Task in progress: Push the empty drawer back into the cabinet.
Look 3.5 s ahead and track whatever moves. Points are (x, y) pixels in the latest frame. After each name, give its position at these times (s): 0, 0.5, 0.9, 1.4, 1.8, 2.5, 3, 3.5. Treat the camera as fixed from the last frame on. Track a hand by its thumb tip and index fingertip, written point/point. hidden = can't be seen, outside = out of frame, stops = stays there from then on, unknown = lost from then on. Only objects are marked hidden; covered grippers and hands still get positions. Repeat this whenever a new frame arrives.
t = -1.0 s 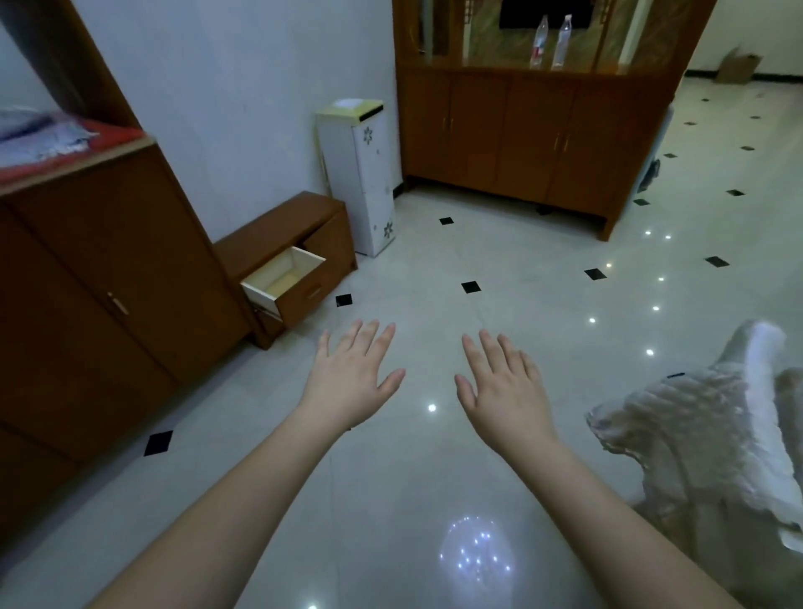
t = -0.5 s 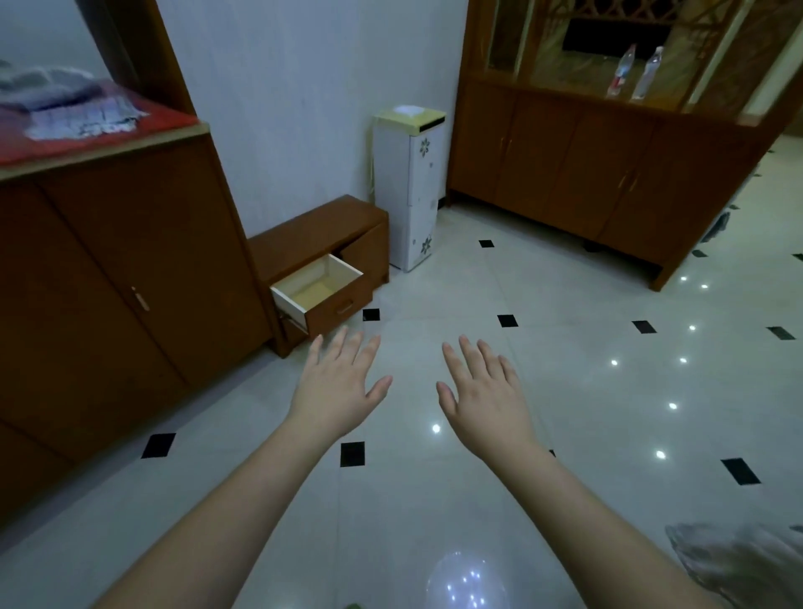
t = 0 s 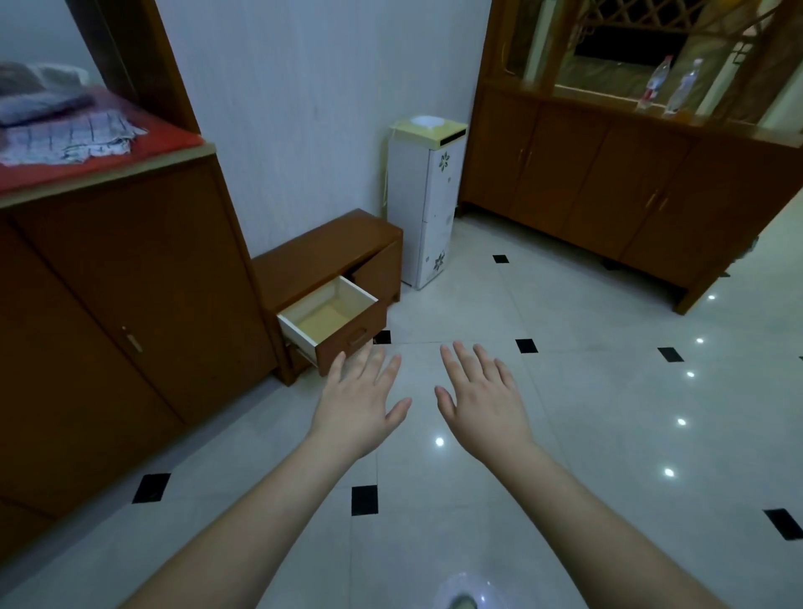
left hand: (411, 391)/(397, 346) (409, 292)/(398, 269) (388, 258)/(373, 250) (337, 236)/(327, 228) (332, 246)/(321, 245) (329, 279)/(315, 289) (320, 330)/(329, 342) (311, 328)/(324, 337)
right hand: (440, 387)/(450, 356) (435, 299)/(437, 286) (413, 263)/(413, 257) (369, 237)/(366, 230) (358, 238)/(354, 234) (358, 270)/(350, 265) (365, 294)/(367, 302) (359, 292)/(361, 302)

